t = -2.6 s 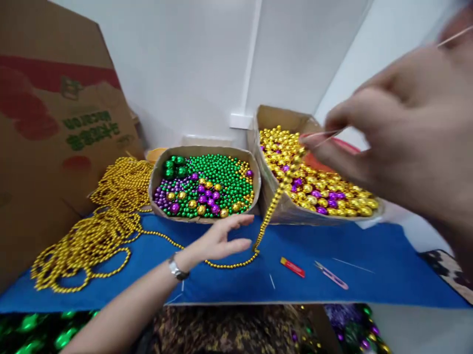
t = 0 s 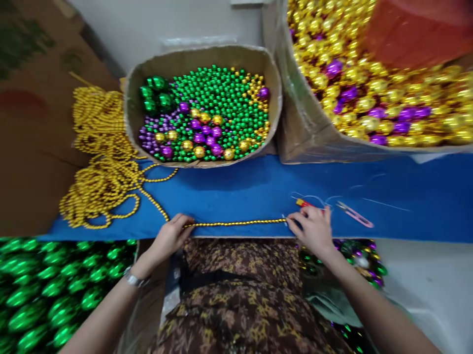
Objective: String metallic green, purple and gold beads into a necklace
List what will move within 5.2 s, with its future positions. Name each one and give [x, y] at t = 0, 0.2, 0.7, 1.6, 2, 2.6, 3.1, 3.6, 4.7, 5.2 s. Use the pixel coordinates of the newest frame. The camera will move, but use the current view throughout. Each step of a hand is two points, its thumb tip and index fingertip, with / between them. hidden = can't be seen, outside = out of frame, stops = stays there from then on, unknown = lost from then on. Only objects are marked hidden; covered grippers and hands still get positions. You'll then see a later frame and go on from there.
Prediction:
short gold bead strand on white thread: [239, 223] [238, 224] [239, 223] [246, 182] [283, 180] [380, 167] [380, 167] [380, 167] [370, 178] [351, 179]
long gold bead strand: [103, 167] [98, 170] [97, 169] [76, 171] [89, 169] [97, 162] [72, 175] [58, 143] [129, 161] [129, 161]
pink thread snips: [356, 214] [356, 214] [356, 214] [356, 214] [356, 214] [349, 210] [263, 191] [263, 179] [360, 212] [470, 291]
left hand: [192, 227]/[193, 225] [190, 226]/[191, 226] [187, 225]/[190, 227] [197, 197]/[197, 201] [162, 189]/[161, 191] [166, 189]/[166, 190] [165, 187]/[166, 191] [137, 171]/[134, 162] [334, 186]/[337, 209] [372, 237]/[366, 244]
right hand: [287, 217]/[287, 218] [286, 217]/[287, 218] [286, 217]/[287, 219] [207, 204]/[207, 199] [322, 172]/[319, 173] [351, 213]/[346, 206] [258, 192]/[259, 186] [261, 183]/[263, 178] [332, 225]/[326, 225] [455, 282]/[444, 273]

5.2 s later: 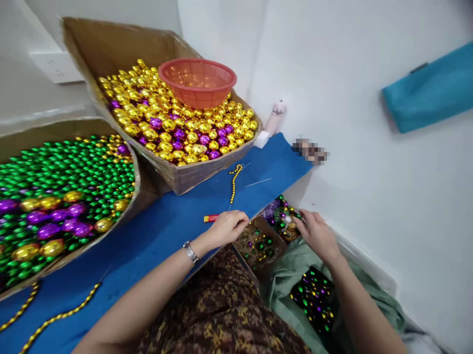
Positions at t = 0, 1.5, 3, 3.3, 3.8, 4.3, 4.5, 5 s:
short gold bead strand on white thread: [234, 181] [216, 192] [213, 194] [213, 194] [214, 193] [213, 194] [210, 190] [202, 179]
pink thread snips: [299, 216] [250, 207] stops
long metal beading needle: [259, 182] hidden [193, 231] [193, 231] [194, 236] [215, 229] [223, 170] [219, 90]
left hand: [246, 221]/[248, 227] [162, 212]/[163, 209] [178, 238]/[182, 234] [178, 238]/[182, 234] [179, 235]/[183, 233] [170, 223]/[172, 227] [157, 226]/[162, 231] [160, 219]/[163, 225]
right hand: [293, 216]/[293, 212] [257, 187]/[253, 183] [199, 233]/[192, 233] [198, 233]/[193, 234] [196, 237]/[191, 236] [187, 229]/[181, 228] [203, 186]/[202, 189] [194, 120]/[198, 126]

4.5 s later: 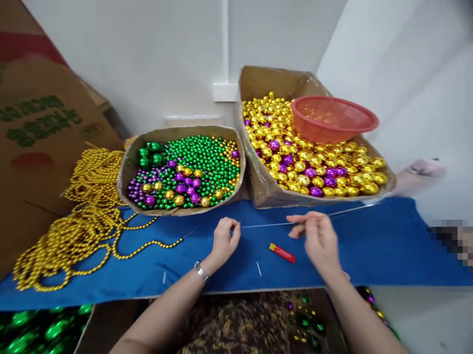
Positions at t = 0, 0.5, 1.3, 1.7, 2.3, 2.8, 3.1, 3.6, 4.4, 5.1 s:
short gold bead strand on white thread: [294, 220] [293, 206] [316, 236] [312, 231] stops
long metal beading needle: [336, 213] [398, 136] [320, 104] [234, 214] [233, 214] [224, 214] [224, 215] [229, 210] [229, 214] [225, 219]
small green bead: hidden hidden hidden hidden hidden [202, 195] [203, 198] [234, 216] [236, 219] [231, 223]
left hand: [239, 224]/[239, 230] [245, 220]/[244, 226] [235, 235]/[234, 240] [202, 204]/[206, 205] [207, 190]/[210, 189] [200, 192]/[204, 190] [201, 196]/[205, 192] [209, 190]/[211, 184] [207, 202]/[207, 192] [210, 210]/[208, 198]
right hand: [308, 218]/[300, 218] [349, 158]/[343, 163] [306, 157]/[292, 160] [244, 224]/[238, 224] [243, 225]/[237, 223] [236, 225]/[229, 222] [239, 225]/[231, 223] [241, 223]/[236, 221] [244, 225]/[238, 222] [239, 228]/[232, 223]

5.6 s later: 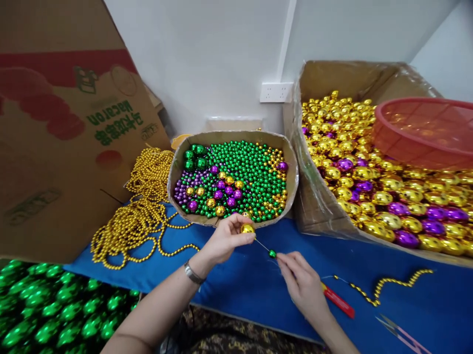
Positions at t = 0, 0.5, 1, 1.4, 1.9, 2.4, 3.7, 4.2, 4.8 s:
long metal beading needle: [264, 247] [263, 248] [258, 235] [260, 234] [249, 229] [249, 234] [260, 251] [257, 243] [246, 242]
medium gold bead: [248, 231] [247, 235] [265, 242] [265, 242] [256, 238] [254, 239] hidden [273, 271] hidden
small purple bead: hidden hidden hidden hidden [227, 202] [236, 219] hidden [268, 274] [264, 280]
left hand: [257, 238]/[251, 224] [254, 245]/[253, 225] [243, 227]/[245, 211] [201, 183]/[201, 180] [225, 199]/[228, 197] [235, 216]/[239, 214] [255, 245]/[257, 247] [208, 166]/[202, 156] [218, 206]/[219, 200]
right hand: [282, 262]/[275, 255] [277, 260]/[270, 255] [280, 262]/[273, 255] [282, 262]/[276, 254] [274, 260]/[267, 252] [275, 259]/[267, 253] [269, 258]/[261, 250] [276, 259]/[266, 251] [265, 265]/[255, 256]

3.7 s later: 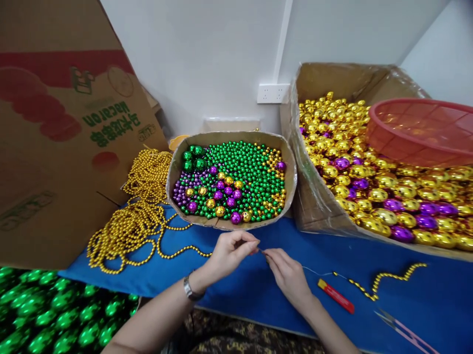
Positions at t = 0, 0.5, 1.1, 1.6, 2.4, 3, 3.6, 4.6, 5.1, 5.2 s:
long metal beading needle: [261, 251] [258, 243] [247, 242] [252, 246] [255, 249] [259, 250] [260, 252] [253, 240] [267, 237] [269, 236]
medium gold bead: hidden [274, 270] hidden hidden hidden [276, 280] stops
large green bead: hidden hidden [219, 208] [234, 231] [239, 234] [243, 236] [244, 237] [263, 249] [283, 250] [286, 249]
left hand: [256, 245]/[259, 247] [207, 167]/[201, 157] [218, 206]/[219, 200] [242, 240]/[232, 215] [246, 245]/[233, 221] [249, 249]/[233, 215] [250, 253]/[237, 223] [249, 249]/[245, 220] [255, 201]/[256, 204] [257, 203]/[257, 205]
right hand: [270, 258]/[261, 250] [277, 258]/[267, 251] [266, 265]/[257, 255] [266, 261]/[257, 255] [269, 264]/[260, 257] [272, 265]/[264, 258] [274, 267]/[266, 259] [275, 265]/[267, 261] [289, 267]/[282, 263] [292, 267]/[284, 263]

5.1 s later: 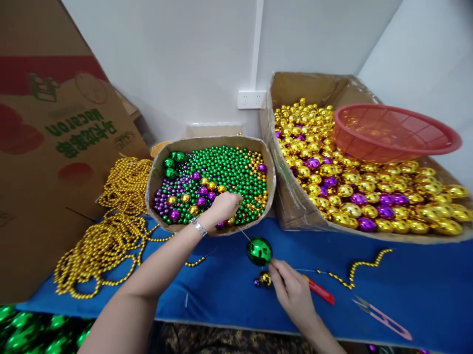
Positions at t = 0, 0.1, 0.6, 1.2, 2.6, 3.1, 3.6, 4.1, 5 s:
long metal beading needle: [249, 239] [251, 238] [254, 236] [250, 235] [250, 239] [247, 238] [236, 243] [244, 240] [239, 248]
large green bead: [259, 252] [261, 250] [264, 247] [260, 245] [250, 266] stops
medium purple bead: hidden hidden hidden hidden hidden [216, 210] [214, 220] [227, 225] [221, 235]
left hand: [238, 204]/[239, 207] [240, 206]/[240, 208] [251, 204]/[255, 206] [236, 216]/[239, 212] [226, 202]/[226, 198] [212, 204]/[215, 201] [212, 217]/[215, 211] [226, 225]/[225, 215] [224, 237]/[221, 224]
right hand: [270, 267]/[264, 263] [273, 266]/[267, 263] [276, 265]/[270, 264] [273, 264]/[266, 260] [258, 253]/[250, 252] [258, 259]/[249, 252] [254, 263]/[244, 257] [257, 253]/[249, 252] [254, 262]/[245, 257]

